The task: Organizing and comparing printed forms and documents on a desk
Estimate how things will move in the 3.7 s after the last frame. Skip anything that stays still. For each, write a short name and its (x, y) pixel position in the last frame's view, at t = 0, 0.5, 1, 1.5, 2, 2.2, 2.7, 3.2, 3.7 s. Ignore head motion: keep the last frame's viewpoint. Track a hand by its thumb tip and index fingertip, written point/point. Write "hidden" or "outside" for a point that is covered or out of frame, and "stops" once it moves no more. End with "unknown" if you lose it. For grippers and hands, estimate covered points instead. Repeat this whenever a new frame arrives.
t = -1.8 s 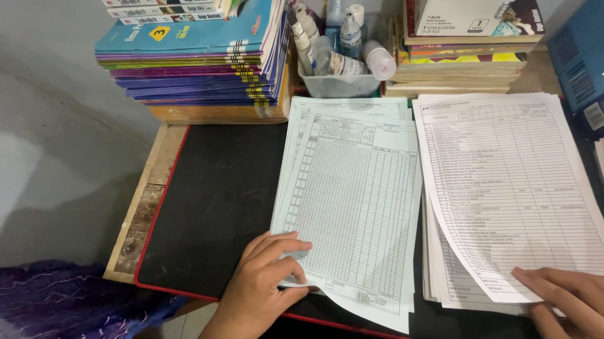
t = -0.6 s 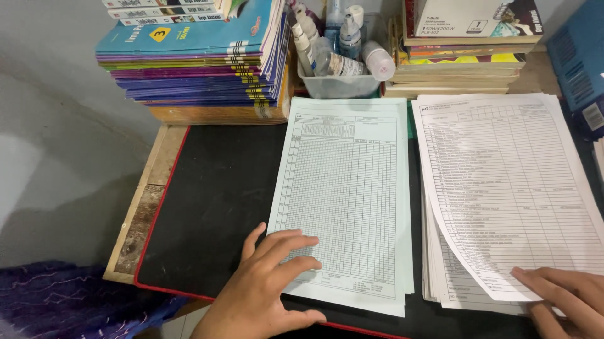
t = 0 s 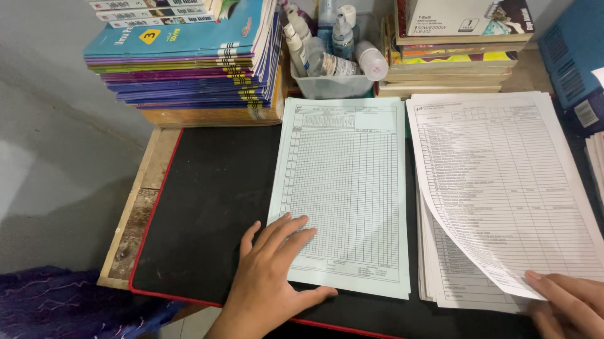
white printed checklist form sheet: (503, 191) (505, 192) (499, 192) (500, 193) (497, 201) (492, 201) stops
left hand: (336, 293)/(313, 233) (338, 289)/(310, 226) (341, 294)/(313, 221) (358, 323)/(344, 238) (437, 184)/(389, 157) (449, 177)/(402, 146) (463, 170)/(406, 135) (477, 228)/(409, 174) (475, 289)/(409, 218)
right hand: (545, 292)/(531, 275) (548, 291)/(527, 275) (512, 286)/(500, 273) (506, 299)/(516, 269) (543, 251)/(593, 216) (528, 237)/(583, 195) (524, 211)/(584, 169) (541, 238)/(603, 192) (550, 259)/outside

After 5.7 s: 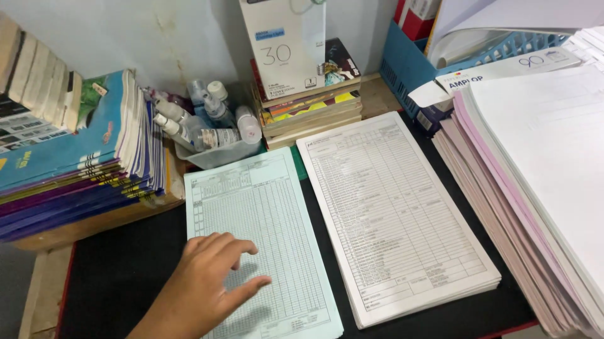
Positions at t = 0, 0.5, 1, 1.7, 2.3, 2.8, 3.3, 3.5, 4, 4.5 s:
white sheet with blank back: (552, 155) hidden hidden (325, 254) (392, 209) (387, 213) stops
left hand: (269, 281)/(259, 260) (255, 268)/(252, 264) (231, 265)/(255, 252) (227, 238)/(227, 222) (233, 238)/(236, 227) (225, 235)/(222, 218) (219, 233)/(215, 212) (221, 232)/(217, 212) (223, 233)/(221, 214) (224, 234)/(222, 216)

